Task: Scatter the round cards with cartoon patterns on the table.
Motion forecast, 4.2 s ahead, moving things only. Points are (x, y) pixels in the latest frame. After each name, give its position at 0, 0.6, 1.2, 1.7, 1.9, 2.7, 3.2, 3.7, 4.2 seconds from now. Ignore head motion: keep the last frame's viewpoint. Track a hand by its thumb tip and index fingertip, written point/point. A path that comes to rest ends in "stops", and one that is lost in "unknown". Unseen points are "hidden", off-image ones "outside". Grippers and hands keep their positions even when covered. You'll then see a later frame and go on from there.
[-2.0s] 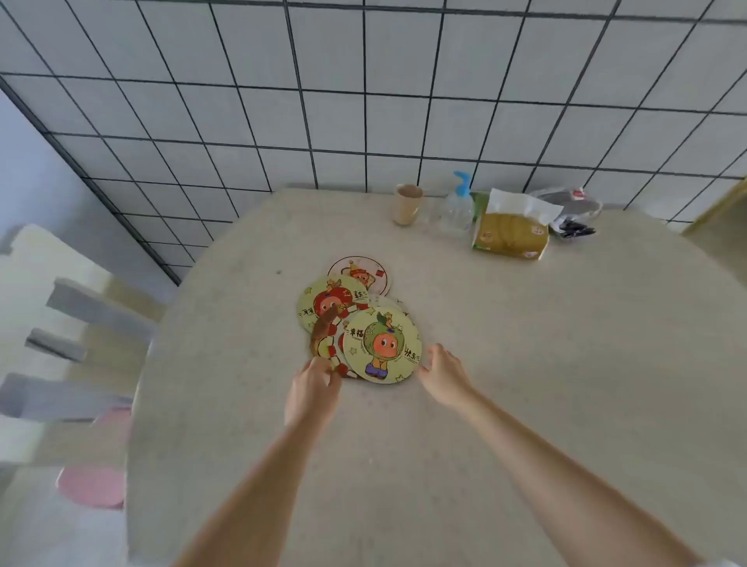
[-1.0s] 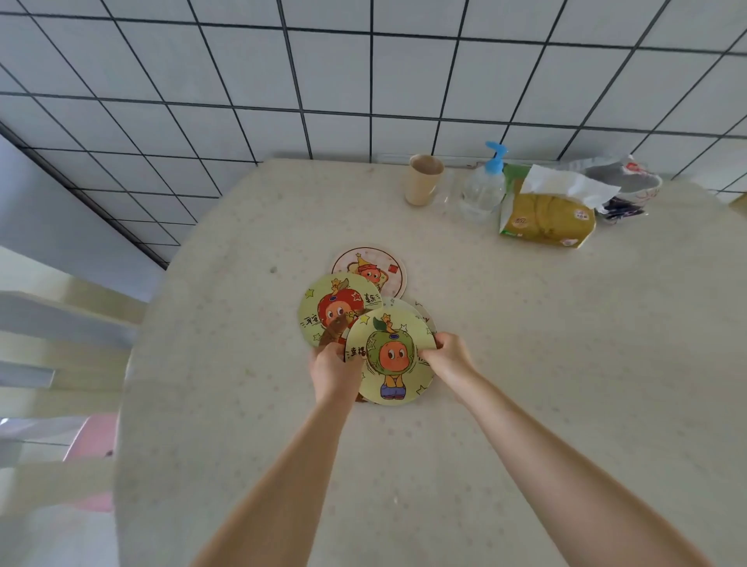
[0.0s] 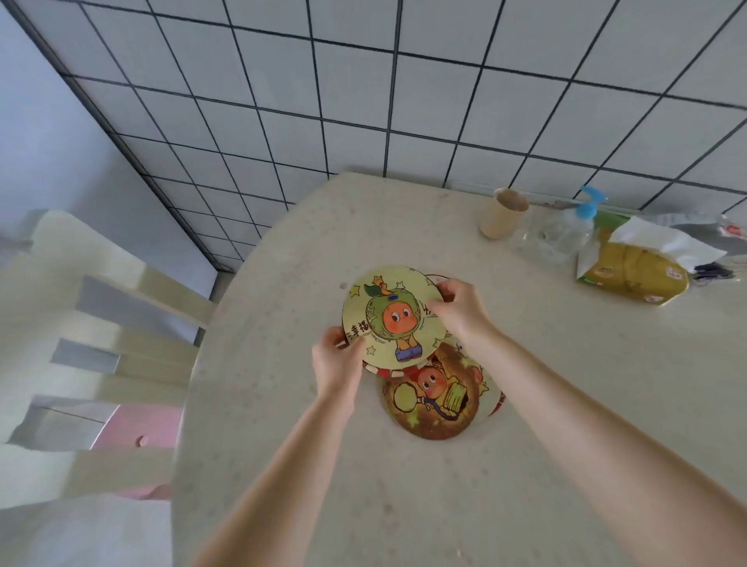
round card with green-hooded character: (394, 317) (332, 263) (332, 265) (326, 350) (315, 396) (300, 398) stops
round card with red-and-white checkered rim: (391, 372) (340, 308) (333, 310) (329, 277) stops
brown round card with pancake chef: (432, 395) (432, 395) (432, 395) (432, 395) (432, 395) (432, 395) (439, 390) (425, 347) (419, 343)
green round card with red apple character: (407, 327) (407, 327) (407, 327) (407, 327) (407, 327) (407, 327) (407, 327) (407, 327) (383, 310)
left hand: (363, 343)/(363, 335) (308, 282)/(310, 283) (303, 285)/(306, 291) (283, 365)/(288, 360) (271, 411)/(275, 406) (333, 433)/(324, 412) (392, 385)/(390, 377) (382, 342)/(378, 334) (383, 346)/(382, 338)
right hand: (427, 303)/(424, 294) (356, 235)/(350, 234) (354, 233)/(348, 235) (359, 331)/(354, 321) (351, 379)/(349, 364) (465, 409)/(460, 395) (471, 388)/(467, 385) (455, 338)/(447, 338) (443, 328)/(440, 326)

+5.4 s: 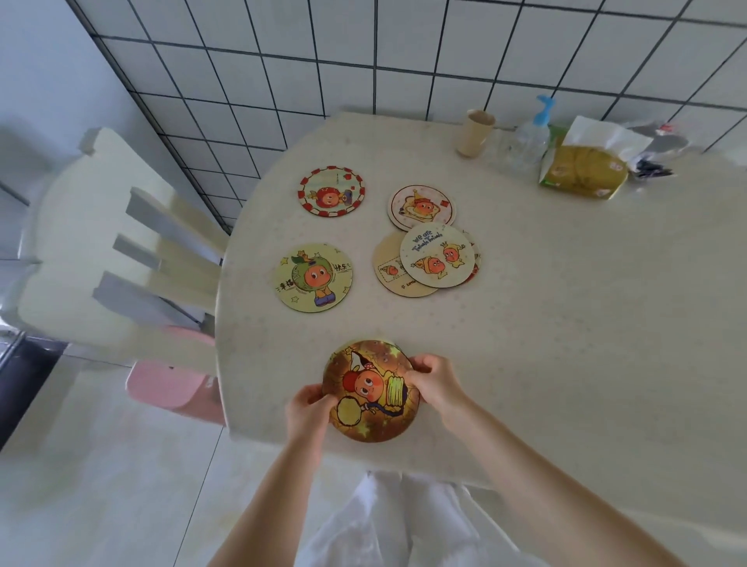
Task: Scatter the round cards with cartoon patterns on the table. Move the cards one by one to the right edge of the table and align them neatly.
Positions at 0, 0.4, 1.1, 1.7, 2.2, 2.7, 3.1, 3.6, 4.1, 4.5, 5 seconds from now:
brown round card with pancake chef: (371, 390) (374, 397) (479, 423) (496, 417) (490, 413) stops
green round card with red apple character: (345, 345) (339, 356) (381, 382) stops
cream round 'We are Twinkle Twinkle' card: (438, 255) (438, 255) (438, 255) (438, 255) (438, 255) (438, 255) (443, 251) (439, 246) (428, 203) (431, 202) (454, 211)
left hand: (335, 403)/(336, 395) (340, 399)/(335, 397) (440, 421)/(440, 411) (467, 408)/(465, 394) (446, 411)/(443, 392) (424, 295)/(429, 282) (412, 253)/(404, 245) (412, 259)/(414, 251) (394, 212)/(395, 205) (403, 207)/(399, 199) (420, 218)/(418, 211)
right hand: (399, 371)/(400, 368) (405, 381)/(403, 374) (520, 412)/(514, 401) (555, 422)/(543, 408) (559, 402)/(549, 395) (516, 283)/(507, 282) (481, 244)/(475, 248) (458, 239)/(456, 235) (453, 198)/(447, 194) (456, 203)/(448, 200) (482, 211)/(470, 197)

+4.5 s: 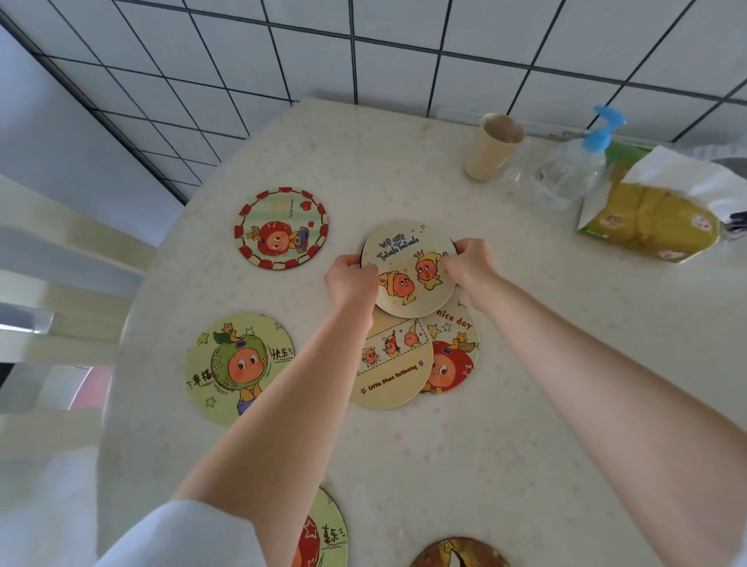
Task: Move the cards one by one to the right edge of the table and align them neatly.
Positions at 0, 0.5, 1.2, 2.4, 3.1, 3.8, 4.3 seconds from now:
pink round card with toast character: (389, 267) (379, 271) hidden outside stops
cream round 'We are Twinkle Twinkle' card: (409, 268) (433, 295) outside outside outside outside outside
left hand: (369, 270)/(366, 254) (387, 302)/(385, 289) outside outside outside outside (388, 431)/(387, 412)
right hand: (447, 269)/(436, 261) (481, 297)/(466, 272) outside outside outside outside (545, 422)/(529, 420)

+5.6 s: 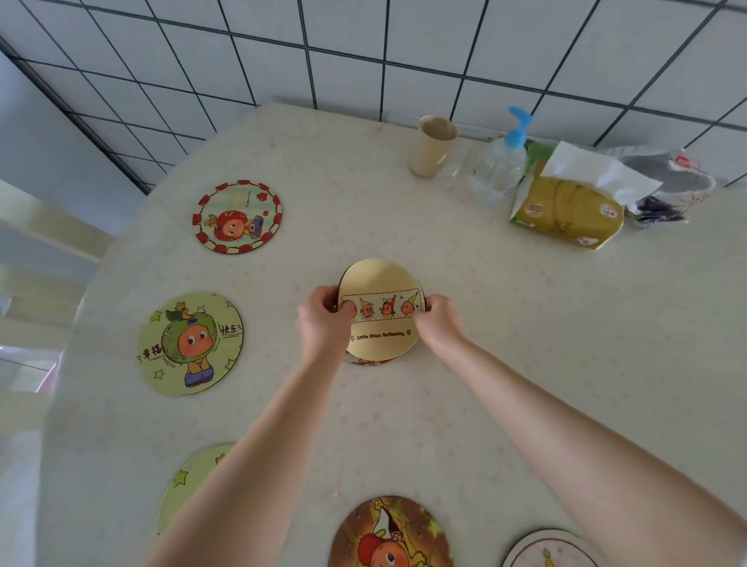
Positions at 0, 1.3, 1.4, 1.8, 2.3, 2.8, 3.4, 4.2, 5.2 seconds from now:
tan round card with character strip: (381, 310) (501, 405) (540, 435) (711, 560) outside outside outside outside outside
round 'Have a nice day' card: (369, 361) (498, 463) (541, 495) outside outside outside outside outside outside
left hand: (349, 306)/(347, 288) (479, 420)/(464, 406) (516, 452)/(500, 437) outside/(657, 558) outside outside outside outside (738, 356)/(733, 334)
right hand: (422, 314)/(417, 318) (557, 409)/(535, 394) (600, 440)/(576, 424) outside outside outside outside outside outside

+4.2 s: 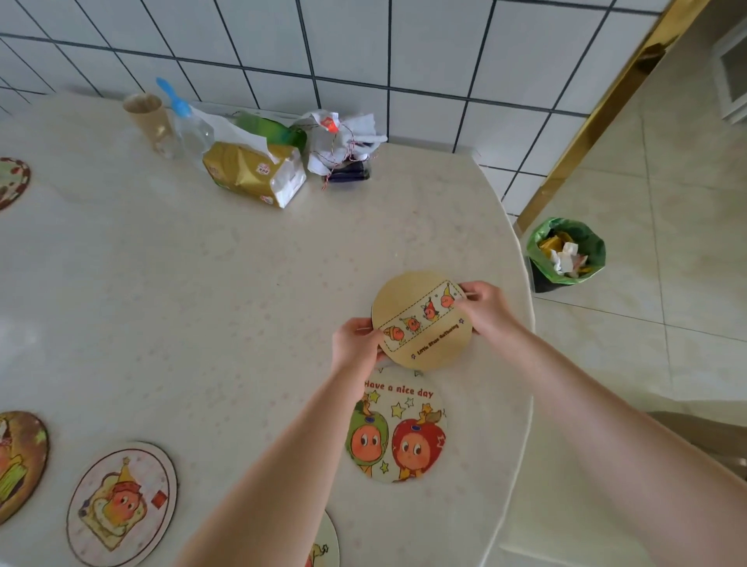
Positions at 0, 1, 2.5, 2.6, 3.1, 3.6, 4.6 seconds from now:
cream round 'We are Twinkle Twinkle' card: (324, 545) (324, 545) (324, 545) (324, 545) (324, 545) (324, 545) (300, 540)
tan round card with character strip: (421, 319) (418, 282) (416, 276) stops
round 'Have a nice day' card: (396, 426) (396, 426) (396, 426) (394, 421) (387, 413) (381, 405) (380, 405)
left hand: (378, 334)/(380, 325) (373, 298)/(376, 280) (346, 414)/(354, 389) (347, 424)/(350, 395) (338, 400)/(338, 383) (315, 403)/(327, 382) outside
right hand: (455, 301)/(454, 289) (452, 261)/(448, 252) (444, 411)/(445, 392) (444, 425)/(446, 406) (429, 407)/(428, 405) (438, 420)/(433, 406) (331, 566)/(328, 536)

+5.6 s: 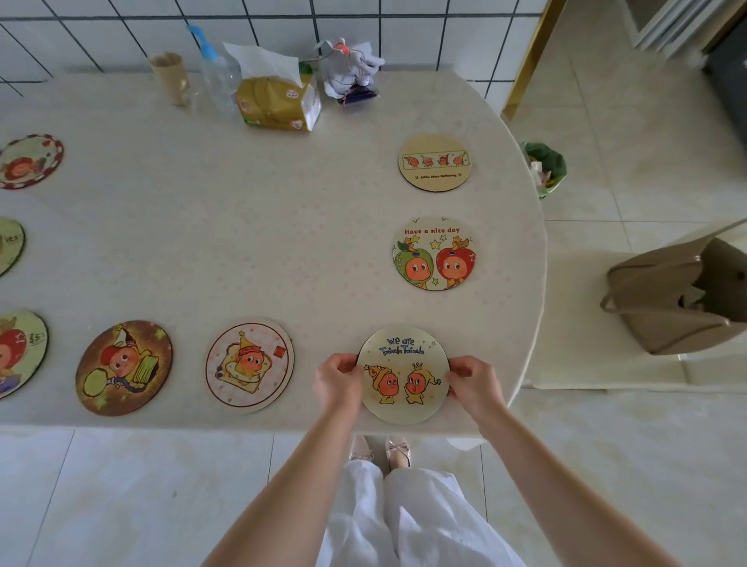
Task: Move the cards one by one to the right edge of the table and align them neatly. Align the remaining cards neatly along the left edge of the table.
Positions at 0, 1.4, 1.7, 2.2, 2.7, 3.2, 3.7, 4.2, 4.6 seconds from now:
pink round card with toast character: (250, 365) (250, 365) (250, 366) (274, 371) (270, 370) (264, 369) stops
left hand: (357, 366)/(360, 358) (206, 354)/(208, 337) (210, 350)/(212, 337) (235, 372)/(237, 364) (230, 368)/(229, 359) (162, 368)/(171, 356) (74, 388)/(77, 374) (71, 378)/(80, 363) (80, 360)/(79, 346)
right hand: (448, 379)/(441, 366) (289, 400)/(295, 397) (284, 384)/(277, 376) (314, 367)/(312, 360) (318, 372)/(313, 363) (258, 361)/(254, 353) (157, 347)/(170, 332) (165, 360)/(165, 358) (165, 391)/(167, 384)

